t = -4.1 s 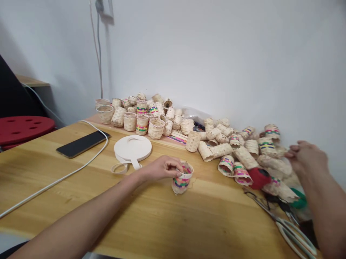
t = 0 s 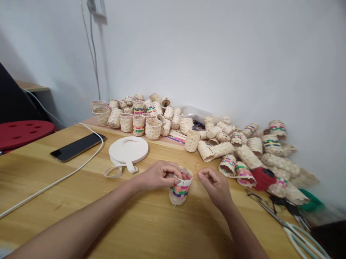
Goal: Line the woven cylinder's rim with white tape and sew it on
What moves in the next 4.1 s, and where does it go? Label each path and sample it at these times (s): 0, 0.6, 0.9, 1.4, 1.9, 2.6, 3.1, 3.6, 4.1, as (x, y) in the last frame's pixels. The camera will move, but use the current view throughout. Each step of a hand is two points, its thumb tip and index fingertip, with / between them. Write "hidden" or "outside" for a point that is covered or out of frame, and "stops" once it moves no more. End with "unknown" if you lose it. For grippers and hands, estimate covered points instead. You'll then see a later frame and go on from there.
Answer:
woven cylinder with colored bands and white-taped rim: (181, 186) (180, 167) (184, 172) (185, 174) (184, 175) (182, 187) (181, 192) (183, 189) (182, 196)
needle with red thread: (197, 173) (209, 161) (197, 171) (190, 180) (189, 180) (189, 188) (187, 190) (188, 177) (189, 180)
left hand: (181, 183)/(181, 184) (179, 176)/(181, 179) (182, 177)/(184, 177) (183, 183)/(182, 186) (181, 182)/(178, 188) (185, 193)/(186, 197) (184, 194)/(186, 197) (184, 184)/(185, 187) (184, 185)/(185, 189)
right hand: (199, 173)/(200, 180) (211, 166)/(207, 159) (202, 175)/(197, 172) (195, 179)/(187, 181) (194, 180)/(187, 184) (191, 181)/(189, 192) (186, 185)/(188, 195) (190, 175)/(188, 179) (189, 179)/(193, 178)

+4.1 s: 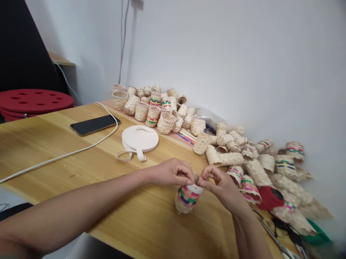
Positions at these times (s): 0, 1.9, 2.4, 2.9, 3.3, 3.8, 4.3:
woven cylinder with colored bands and white-taped rim: (189, 195) (189, 166) (190, 168) (195, 178) (189, 204) stops
needle with red thread: (198, 181) (197, 175) (196, 176) (200, 184) (197, 192) (195, 190) (195, 190)
left hand: (193, 184)/(192, 188) (188, 176)/(186, 180) (189, 177)/(186, 182) (193, 187)/(194, 192) (195, 194)/(193, 197) (194, 192)/(191, 194) (196, 192)/(192, 195)
right hand: (198, 180)/(202, 179) (201, 173)/(196, 176) (199, 174)/(195, 178) (203, 180)/(198, 187) (200, 189)/(196, 197) (199, 187)/(196, 195) (199, 186)/(195, 194)

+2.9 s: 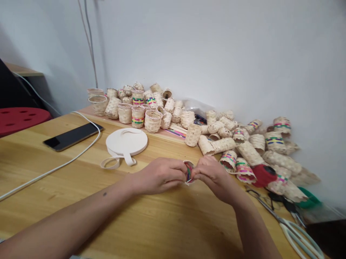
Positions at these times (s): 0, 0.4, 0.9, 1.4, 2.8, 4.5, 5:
woven cylinder with colored bands and white-taped rim: (187, 173) (182, 201) (181, 202) (182, 203) (185, 197) (177, 147) (181, 158)
needle with red thread: (192, 178) (189, 187) (187, 185) (187, 184) (192, 180) hidden (192, 157)
left hand: (184, 182)/(187, 187) (186, 190)/(186, 193) (185, 188)/(183, 189) (187, 187)/(184, 191) (187, 187)/(187, 191) (176, 159)/(179, 158) (183, 170)/(186, 168)
right hand: (194, 173)/(191, 180) (191, 183)/(190, 191) (190, 181)/(189, 189) (190, 180)/(189, 189) (191, 180)/(193, 182) unknown

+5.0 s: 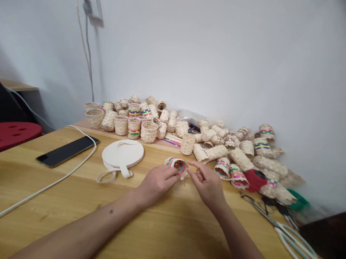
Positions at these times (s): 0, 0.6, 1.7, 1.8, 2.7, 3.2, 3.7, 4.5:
woven cylinder with colored bands and white-taped rim: (177, 168) (174, 163) (172, 164) (171, 165) (175, 189) (178, 180) (178, 178) (175, 164)
needle with red thread: (188, 166) (194, 168) (206, 181) (208, 180) (185, 183) (188, 168) (184, 173) (182, 173)
left hand: (180, 180)/(182, 177) (175, 173)/(178, 174) (172, 168)/(175, 171) (172, 168)/(175, 171) (179, 183)/(186, 177) (178, 174)/(178, 171) (178, 173)/(179, 173) (175, 173)/(178, 173)
right hand: (191, 171)/(187, 164) (198, 168)/(195, 167) (225, 178)/(222, 185) (223, 167)/(221, 173) (185, 183)/(185, 187) (192, 172)/(186, 166) (188, 175)/(182, 172) (186, 176)/(181, 174)

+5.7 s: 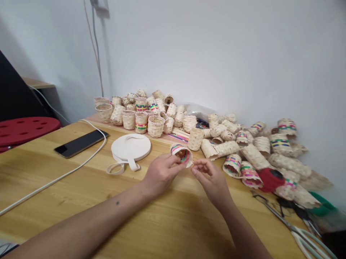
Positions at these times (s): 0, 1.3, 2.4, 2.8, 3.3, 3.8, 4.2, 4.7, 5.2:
woven cylinder with colored bands and white-taped rim: (182, 155) (187, 202) (185, 204) (185, 203) (184, 201) (184, 204) (183, 184) (182, 180) (186, 165)
needle with red thread: (192, 168) (227, 172) (196, 179) (195, 177) (212, 160) (243, 164) (235, 151) (191, 176) (202, 163)
left hand: (182, 167)/(186, 166) (188, 191)/(187, 193) (184, 183)/(182, 186) (183, 180)/(181, 185) (183, 182)/(182, 185) (180, 183)/(180, 186) (183, 175)/(184, 177) (186, 173)/(190, 160) (186, 174)/(186, 176)
right hand: (194, 169)/(193, 165) (241, 152)/(242, 159) (197, 179)/(196, 186) (198, 176)/(194, 181) (212, 160)/(213, 165) (245, 162)/(245, 165) (234, 156)/(235, 151) (192, 177)/(190, 180) (204, 169)/(196, 159)

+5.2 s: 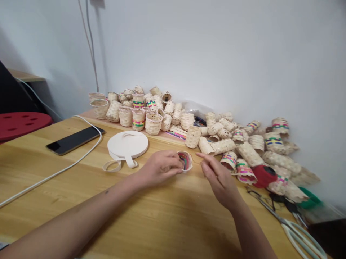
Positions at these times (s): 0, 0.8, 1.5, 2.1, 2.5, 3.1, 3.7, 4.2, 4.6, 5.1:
woven cylinder with colored bands and white-taped rim: (184, 162) (184, 167) (188, 176) (187, 188) (186, 187) (182, 180) (183, 182) (181, 179) (160, 145) (175, 153)
needle with red thread: (200, 160) (190, 174) (194, 180) (192, 190) (192, 182) (187, 172) (187, 170) (181, 183) (185, 172) (189, 163)
left hand: (184, 171)/(183, 173) (184, 174)/(182, 178) (187, 186)/(189, 187) (188, 195)/(189, 197) (187, 192)/(189, 193) (188, 172)/(185, 175) (188, 171)/(184, 173) (182, 166)/(180, 169) (162, 144)/(163, 147) (178, 159)/(179, 160)
right hand: (201, 166)/(194, 156) (198, 172)/(189, 176) (197, 178)/(190, 185) (197, 185)/(193, 195) (197, 180)/(190, 181) (192, 174)/(188, 173) (192, 173)/(188, 172) (193, 191)/(186, 199) unknown

